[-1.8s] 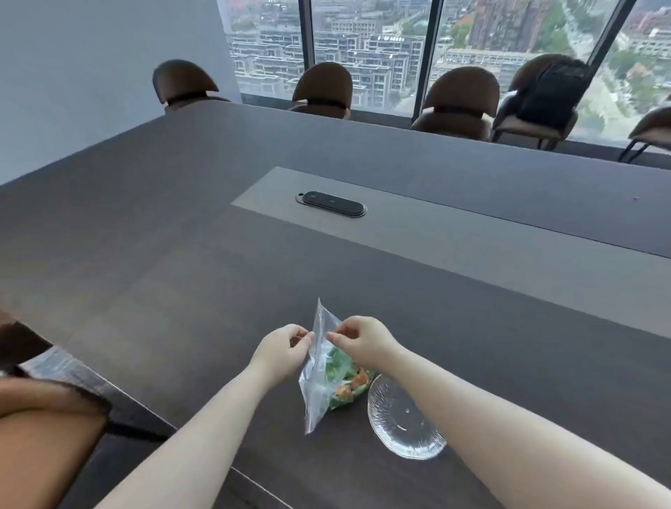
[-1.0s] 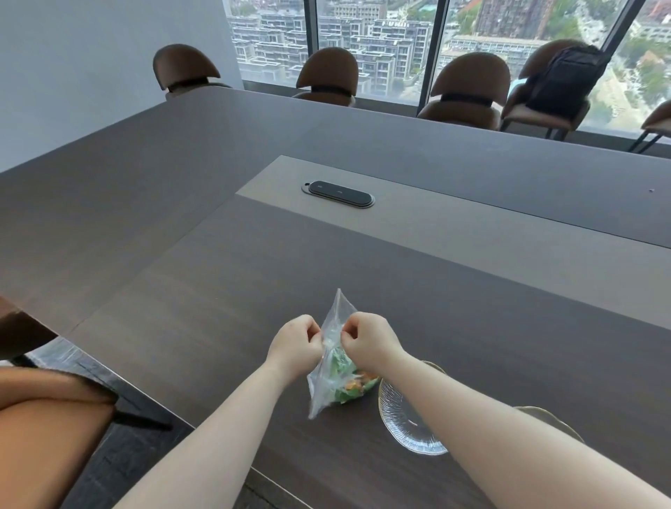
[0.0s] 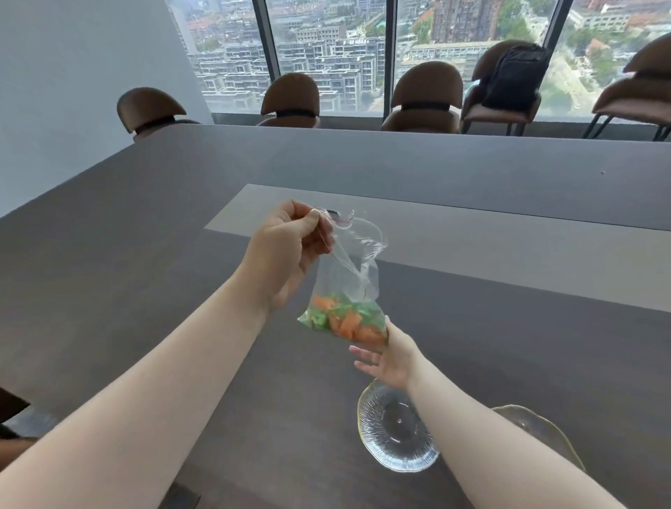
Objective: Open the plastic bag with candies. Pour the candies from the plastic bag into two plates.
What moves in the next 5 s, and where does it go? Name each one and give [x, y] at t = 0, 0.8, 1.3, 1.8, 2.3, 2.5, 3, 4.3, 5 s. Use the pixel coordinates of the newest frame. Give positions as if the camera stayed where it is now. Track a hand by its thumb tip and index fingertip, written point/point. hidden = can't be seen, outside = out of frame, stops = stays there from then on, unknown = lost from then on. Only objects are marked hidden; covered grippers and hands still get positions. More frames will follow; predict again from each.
clear plastic zip bag: [347, 283] [395, 324] [415, 375] [432, 381] [429, 374] [431, 373] [436, 367] [576, 430] [590, 441]
orange and green wrapped candies: [346, 319] [427, 375] [458, 381] [449, 380] [440, 379] [443, 375] [457, 356] [560, 411] [554, 440]
left hand: [315, 216]/[320, 219] [344, 259]/[340, 262] [357, 371]/[359, 379] [372, 402]/[388, 373] [390, 392]/[396, 352] [387, 386]/[394, 357] [373, 384]/[388, 360] [497, 448]/[501, 434] [618, 366]/[600, 342]
right hand: [384, 316]/[359, 328] [424, 316]/[401, 336] [453, 322]/[461, 332] [435, 331]/[452, 328] [426, 330]/[446, 323] [430, 327]/[453, 320] [449, 318]/[474, 312] [593, 377]/[613, 357] [571, 383]/[581, 346]

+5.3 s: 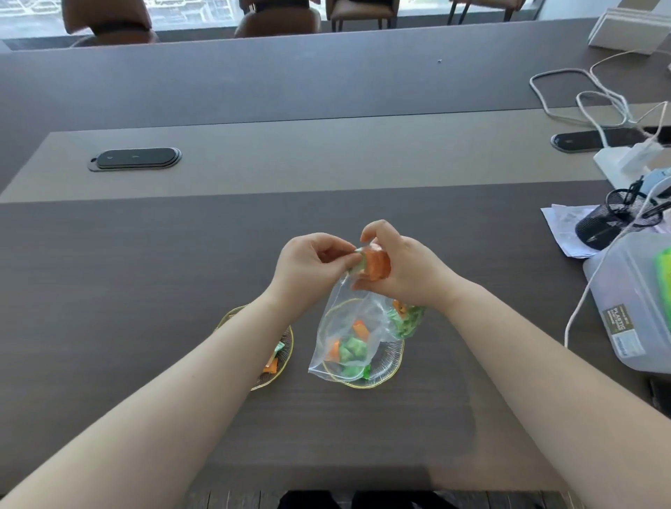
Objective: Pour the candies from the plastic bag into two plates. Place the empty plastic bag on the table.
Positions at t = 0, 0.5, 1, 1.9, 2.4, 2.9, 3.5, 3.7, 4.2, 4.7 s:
clear plastic zip bag: [361, 317] [356, 310] [364, 308] [365, 301] [363, 295] [362, 293] [265, 259] [212, 255] [156, 302] [181, 325]
orange and green wrapped candies: [377, 317] [365, 315] [360, 330] [358, 333] [357, 335] [355, 346] stops
left hand: [363, 258]/[359, 248] [348, 262]/[345, 261] [340, 275]/[337, 274] [333, 272]/[330, 274] [320, 269]/[313, 273] [305, 263]/[300, 269] [107, 212]/[93, 225] [2, 196]/outside [9, 201]/[11, 205] [115, 229]/[114, 209]
right hand: [351, 284]/[364, 241] [405, 281]/[399, 278] [412, 278]/[414, 274] [405, 268]/[404, 266] [393, 267]/[391, 264] [384, 262]/[382, 260] [231, 209]/[231, 212] [143, 191]/[141, 198] [97, 215]/[107, 222] [169, 227]/[172, 224]

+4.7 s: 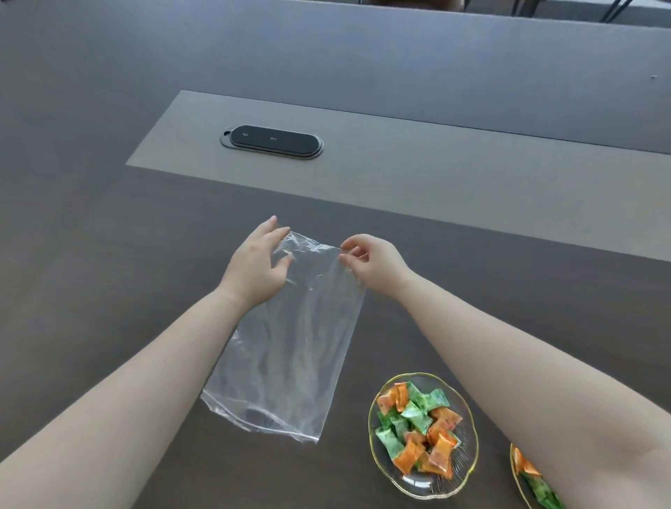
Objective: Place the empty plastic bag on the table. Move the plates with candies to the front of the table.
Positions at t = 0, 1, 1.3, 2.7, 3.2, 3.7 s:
clear plastic zip bag: [291, 341] [266, 309] [266, 309] [266, 309] hidden hidden
gold-rimmed glass plate: [423, 436] [423, 436] [416, 428] [527, 239] [551, 187] [546, 181]
gold-rimmed glass plate: [537, 479] [537, 479] [561, 465] [638, 261] [662, 211] [661, 204]
orange and green wrapped candies: [537, 480] [537, 480] [560, 463] [645, 256] [669, 208] [667, 201]
left hand: [289, 254]/[286, 224] [395, 406]/[386, 380] [376, 428]/[371, 381] [497, 253]/[491, 238] [517, 202]/[519, 192] [518, 199]/[513, 191]
right hand: [343, 257]/[342, 252] [551, 396]/[539, 384] [627, 461]/[608, 436] outside outside outside

